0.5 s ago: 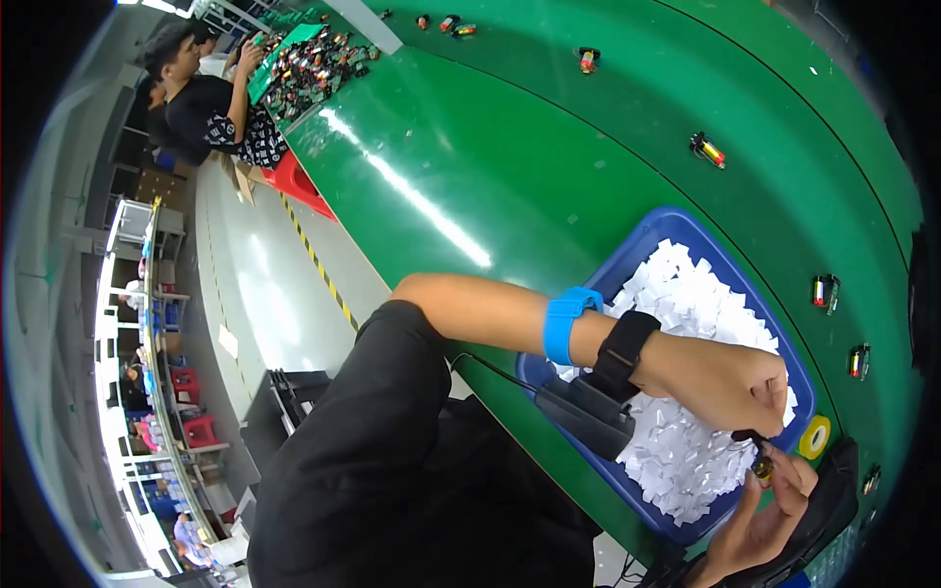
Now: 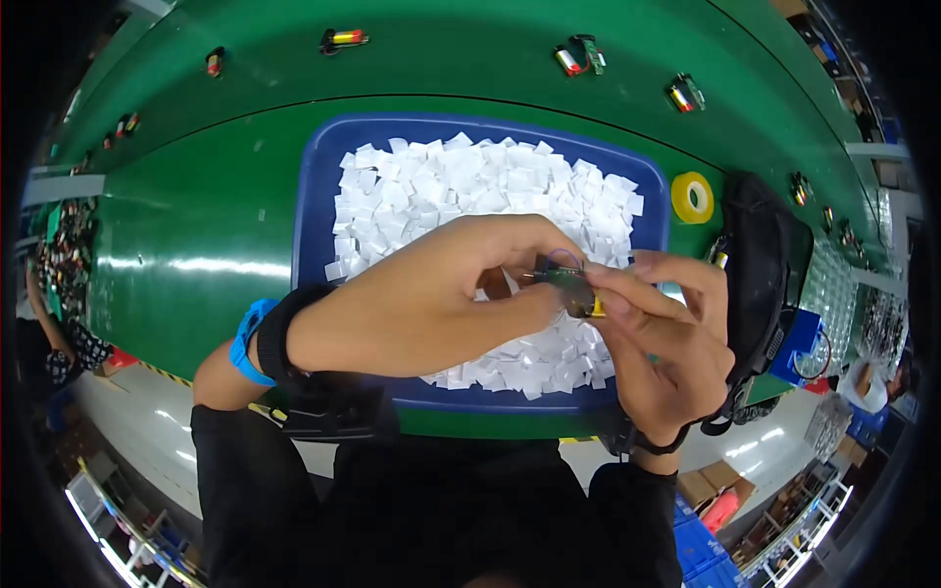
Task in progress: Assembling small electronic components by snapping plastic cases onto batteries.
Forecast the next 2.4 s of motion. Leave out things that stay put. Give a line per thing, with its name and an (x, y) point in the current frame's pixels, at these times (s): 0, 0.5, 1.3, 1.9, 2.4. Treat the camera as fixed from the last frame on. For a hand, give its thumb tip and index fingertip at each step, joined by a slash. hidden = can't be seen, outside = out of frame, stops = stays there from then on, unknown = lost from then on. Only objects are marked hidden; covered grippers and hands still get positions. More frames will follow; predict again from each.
left hand: (549, 312)/(583, 284) (569, 317)/(583, 275) (547, 309)/(600, 249) (573, 320)/(601, 257) (571, 309)/(575, 292)
right hand: (594, 306)/(623, 304) (599, 312)/(637, 298) (597, 329)/(656, 279) (587, 358)/(661, 271) (571, 337)/(613, 298)

